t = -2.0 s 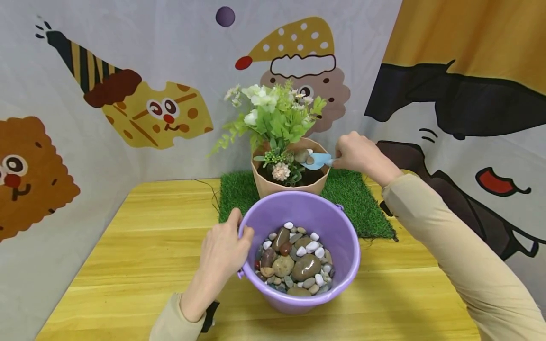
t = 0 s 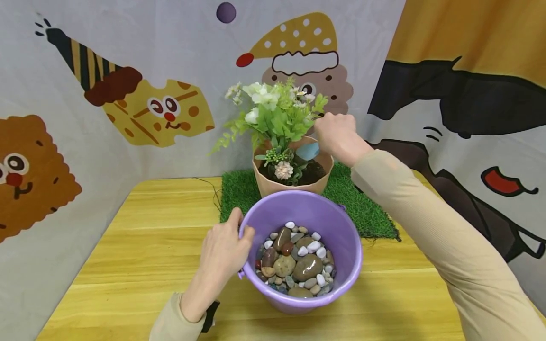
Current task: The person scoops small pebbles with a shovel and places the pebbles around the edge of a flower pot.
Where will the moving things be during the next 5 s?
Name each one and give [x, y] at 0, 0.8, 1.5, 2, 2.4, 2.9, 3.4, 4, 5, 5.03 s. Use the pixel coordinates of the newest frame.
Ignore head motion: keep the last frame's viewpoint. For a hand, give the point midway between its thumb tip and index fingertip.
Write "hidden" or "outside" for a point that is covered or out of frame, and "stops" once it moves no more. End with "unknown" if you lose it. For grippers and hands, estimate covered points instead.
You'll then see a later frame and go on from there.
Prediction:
light blue toy shovel: [309, 151] [322, 164] [320, 201] [321, 222] [326, 237] [326, 249] [337, 225] [322, 242] [292, 258] [292, 258]
large glossy olive-brown pebble: [307, 267] [307, 267] [307, 267] [307, 267] [307, 267] [307, 267] [307, 267] [301, 269] [273, 277] [273, 277]
right hand: [329, 139] [351, 164] [355, 204] [352, 219] [352, 222] [337, 231] [320, 237] [336, 220] [313, 245] [313, 245]

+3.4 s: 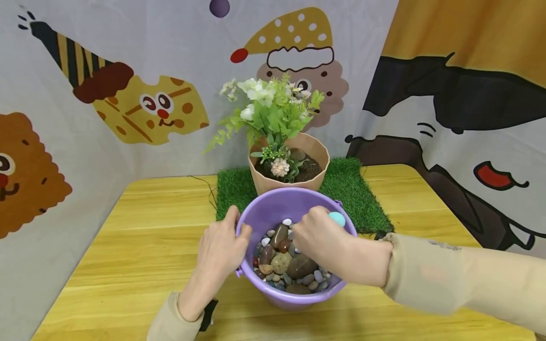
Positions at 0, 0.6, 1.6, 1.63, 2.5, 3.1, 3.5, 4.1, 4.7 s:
light blue toy shovel: [334, 222] [320, 239] [290, 256] [290, 256] [301, 242] [313, 226] [327, 211] [337, 193] [343, 173]
large glossy olive-brown pebble: [301, 266] [299, 266] [270, 275] [270, 275] [277, 262] [288, 241] [300, 222] [310, 195] [316, 169]
right hand: [317, 234] [334, 216] [311, 242] [311, 242] [324, 231] [337, 216] [353, 205] [365, 192] [368, 175]

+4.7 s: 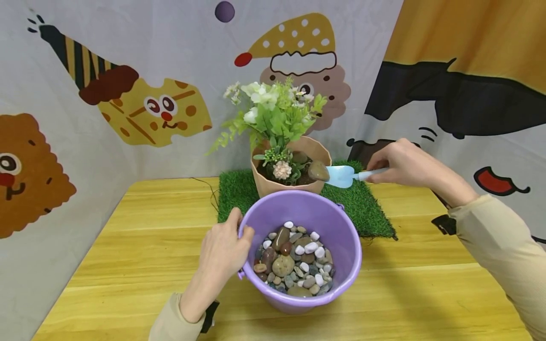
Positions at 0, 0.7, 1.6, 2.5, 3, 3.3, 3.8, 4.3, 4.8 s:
light blue toy shovel: [345, 176] [340, 167] [336, 170] [332, 190] [325, 209] [321, 219] [320, 223] [313, 227] [318, 235]
large glossy olive-brown pebble: [318, 171] [317, 159] [306, 163] stops
right hand: [370, 179] [364, 170] [362, 175] [363, 193] [360, 207] [356, 213] [346, 214] [335, 221] [332, 219]

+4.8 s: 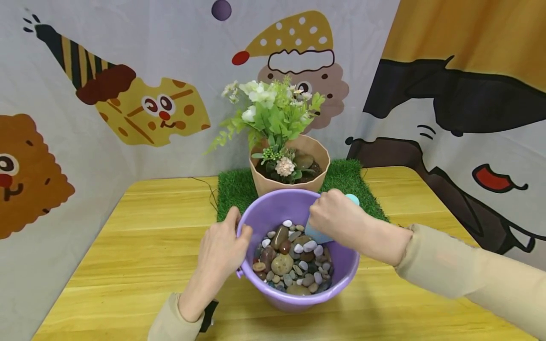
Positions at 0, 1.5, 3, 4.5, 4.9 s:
light blue toy shovel: [317, 233] [312, 236] [293, 257] [328, 196] [337, 186]
flat oval brown pebble: [302, 243] [301, 249] [272, 272] [305, 196] [313, 183]
right hand: [331, 217] [325, 216] [311, 239] [355, 191] [363, 184]

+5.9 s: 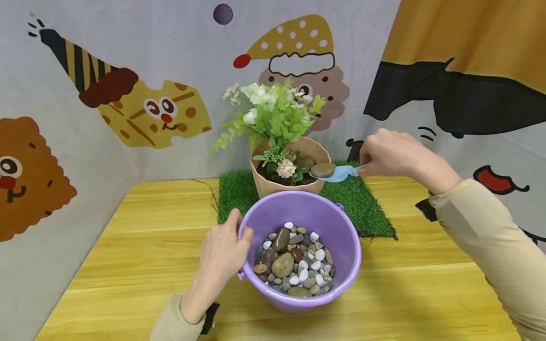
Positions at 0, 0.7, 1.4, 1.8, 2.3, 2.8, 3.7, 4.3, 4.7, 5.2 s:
light blue toy shovel: [342, 173] [341, 172] [338, 184] [328, 198] [318, 227] [318, 242] [313, 245] [309, 246] [303, 254] [294, 259]
flat oval brown pebble: [322, 170] [301, 178] stops
speckled tan pebble: [282, 265] [282, 265] [282, 265] [282, 265] [282, 265] [282, 265] [282, 265] [282, 265] [278, 269] [275, 274]
small reddish-brown pebble: [297, 255] [297, 255] [297, 255] [297, 255] [297, 255] [297, 255] [297, 255] [292, 259] [288, 267] [281, 267]
right hand: [366, 173] [370, 174] [370, 185] [364, 199] [350, 221] [336, 228] [332, 232] [333, 237] [325, 245] [316, 250]

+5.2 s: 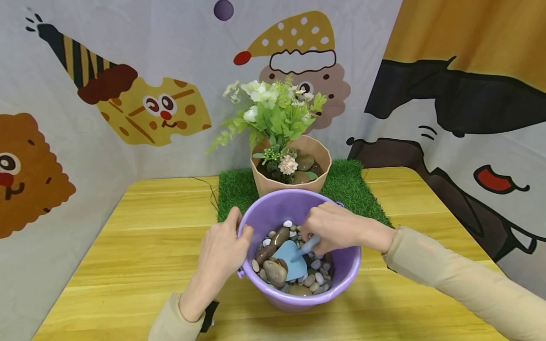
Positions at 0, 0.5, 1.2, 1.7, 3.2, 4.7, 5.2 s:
light blue toy shovel: [294, 258] [293, 258] [296, 252] [310, 237] [330, 188] [321, 164] [317, 163]
speckled tan pebble: [275, 273] [274, 273] [272, 262] [285, 243] [306, 188] [297, 174] [288, 180]
small reddish-brown pebble: [282, 265] [281, 265] [283, 254] [296, 236] [318, 187] [310, 169] hidden
right hand: [316, 249] [314, 248] [317, 240] [332, 226] [354, 186] [345, 160] [347, 157]

